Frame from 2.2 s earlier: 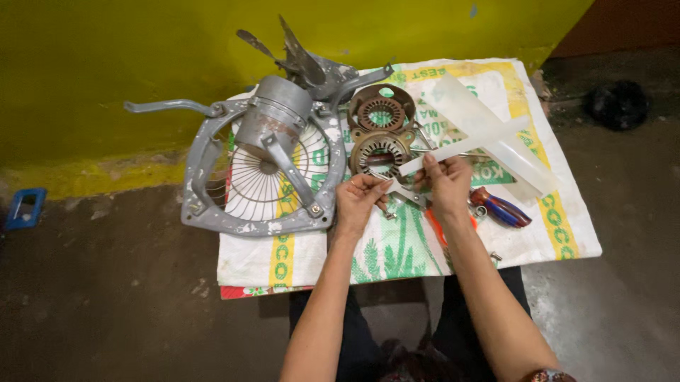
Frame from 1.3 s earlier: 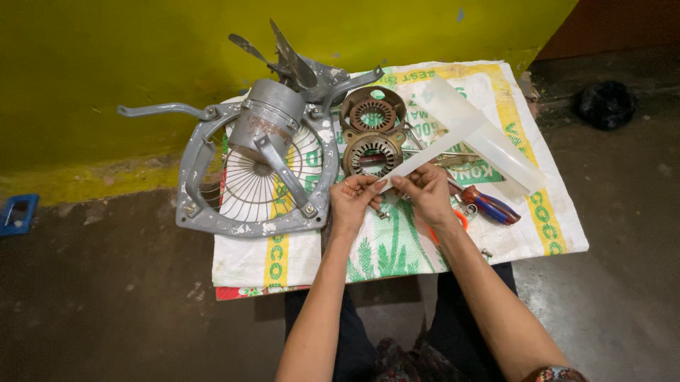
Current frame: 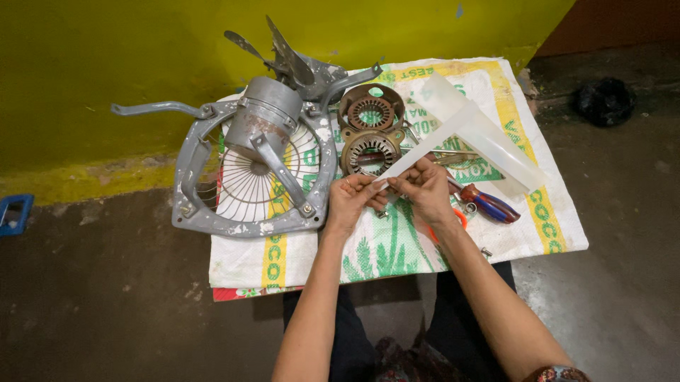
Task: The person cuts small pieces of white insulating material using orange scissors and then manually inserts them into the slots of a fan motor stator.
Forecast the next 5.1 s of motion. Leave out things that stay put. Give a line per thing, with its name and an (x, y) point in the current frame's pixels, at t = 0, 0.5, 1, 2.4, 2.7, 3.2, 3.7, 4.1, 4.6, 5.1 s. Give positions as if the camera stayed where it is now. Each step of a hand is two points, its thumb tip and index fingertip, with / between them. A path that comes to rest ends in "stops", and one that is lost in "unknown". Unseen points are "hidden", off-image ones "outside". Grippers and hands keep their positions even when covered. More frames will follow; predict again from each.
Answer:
orange-handled scissors: (418, 208) (418, 208) (418, 208) (418, 208) (418, 208) (422, 208) (460, 215) (420, 208) (412, 203) (413, 202)
long white insulating strip: (428, 144) (427, 144) (428, 145) (426, 145) (411, 147) (411, 144) (405, 135) (412, 136) stops
right hand: (392, 179)/(395, 171) (391, 178)/(395, 168) (392, 181)/(395, 171) (389, 184)/(392, 169) (421, 190)/(428, 168) (442, 229)/(442, 207) (474, 246)/(461, 211) (435, 237)/(421, 211) (425, 230)/(414, 206) (433, 233)/(418, 206)

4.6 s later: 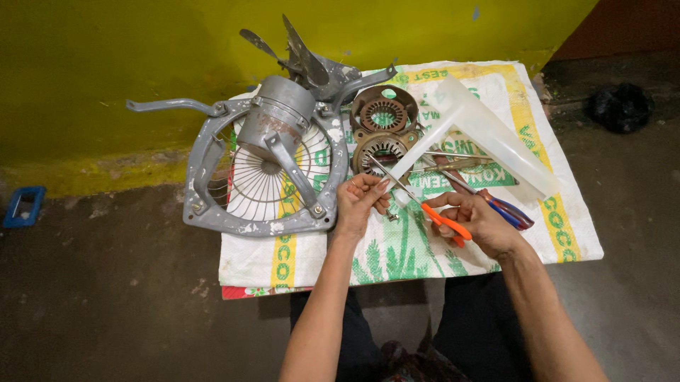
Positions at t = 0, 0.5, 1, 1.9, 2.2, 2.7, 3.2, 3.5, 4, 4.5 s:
long white insulating strip: (426, 142) (425, 139) (423, 139) (434, 149) (434, 149) (431, 142) (441, 157) (440, 163) (437, 160) (432, 158)
small white insulation piece: hidden hidden hidden (384, 180) (399, 193) (396, 179) (392, 183) hidden hidden hidden
right hand: (436, 234)/(425, 209) (444, 237)/(429, 210) (440, 236)/(427, 209) (444, 242)/(437, 201) (446, 237)/(428, 199) (433, 173)/(444, 164) (415, 171)/(416, 170) (402, 177)/(404, 173) (400, 177)/(402, 174) (407, 172)/(402, 174)

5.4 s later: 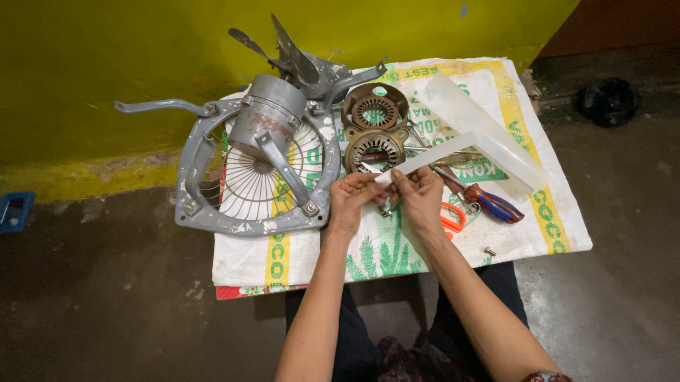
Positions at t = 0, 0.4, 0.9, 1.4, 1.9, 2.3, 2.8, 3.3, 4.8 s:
orange-handled scissors: (421, 203) (421, 203) (421, 203) (421, 203) (421, 203) (421, 209) (440, 225) (424, 215) (412, 204)
long white insulating strip: (427, 157) (427, 157) (426, 156) (426, 156) (421, 154) (420, 149) (417, 148) (417, 147) (412, 153)
right hand: (394, 170)/(395, 171) (392, 170)/(394, 170) (392, 172)/(394, 172) (390, 172)/(392, 174) (417, 189)/(423, 177) (434, 242)/(431, 208) (459, 257)/(456, 222) (435, 242)/(424, 214) (433, 222)/(423, 217)

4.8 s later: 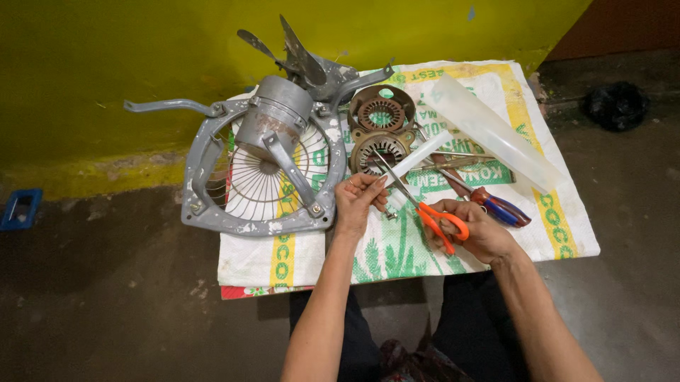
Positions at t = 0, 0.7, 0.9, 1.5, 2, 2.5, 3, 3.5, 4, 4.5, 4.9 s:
long white insulating strip: (419, 155) (415, 155) (428, 164) (428, 164) (429, 158) (432, 167) (423, 166) stops
small white insulation piece: hidden hidden (385, 177) (398, 189) (390, 182) (392, 183) hidden hidden hidden hidden hidden
left hand: (382, 182)/(383, 182) (382, 180)/(381, 183) (381, 179)/(381, 180) (397, 189)/(391, 192) (387, 178)/(389, 181) (387, 182)/(384, 181) (384, 180)/(380, 183) (388, 185)/(388, 178) (387, 184)/(386, 180) (386, 182)/(386, 180) (389, 189)/(386, 175)
right hand: (439, 224)/(428, 219) (440, 234)/(430, 219) (437, 239)/(428, 219) (456, 223)/(441, 206) (416, 180)/(435, 166) (423, 166)/(424, 164) (411, 171)/(410, 169) (401, 178)/(408, 171) stops

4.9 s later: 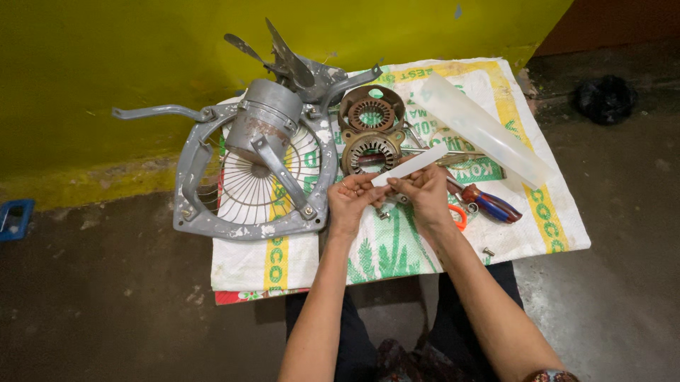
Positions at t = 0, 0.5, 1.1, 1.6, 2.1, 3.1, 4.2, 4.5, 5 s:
orange-handled scissors: (419, 209) (419, 209) (419, 209) (419, 209) (422, 210) (438, 220) (413, 204) stops
long white insulating strip: (411, 166) (412, 165) (412, 164) (404, 160) (405, 161) (397, 154) stops
right hand: (391, 182)/(400, 167) (390, 183)/(399, 168) (391, 183)/(399, 166) (422, 214)/(425, 195) (440, 232)/(436, 206) (455, 247)/(444, 223) (432, 222)/(421, 216) stops

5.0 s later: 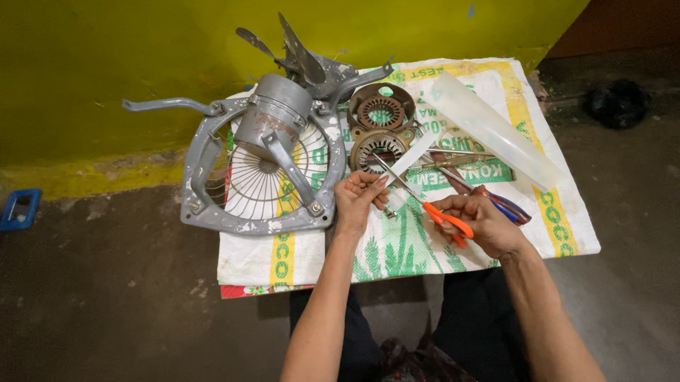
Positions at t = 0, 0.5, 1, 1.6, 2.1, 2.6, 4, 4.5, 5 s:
long white insulating strip: (411, 156) (420, 167) (420, 167) (425, 162) (414, 163) (414, 167) stops
left hand: (383, 181)/(381, 180) (383, 181)/(381, 179) (393, 183)/(386, 188) (388, 179)/(386, 180) (390, 185)/(385, 186) (394, 189)/(391, 182) (394, 192)/(391, 180) (388, 183)/(388, 180) (386, 183)/(387, 182)
right hand: (442, 228)/(432, 216) (450, 234)/(434, 210) (452, 236)/(441, 209) (420, 171)/(420, 169) (407, 170)/(404, 170) (404, 176)/(403, 172) (398, 178)/(401, 172) stops

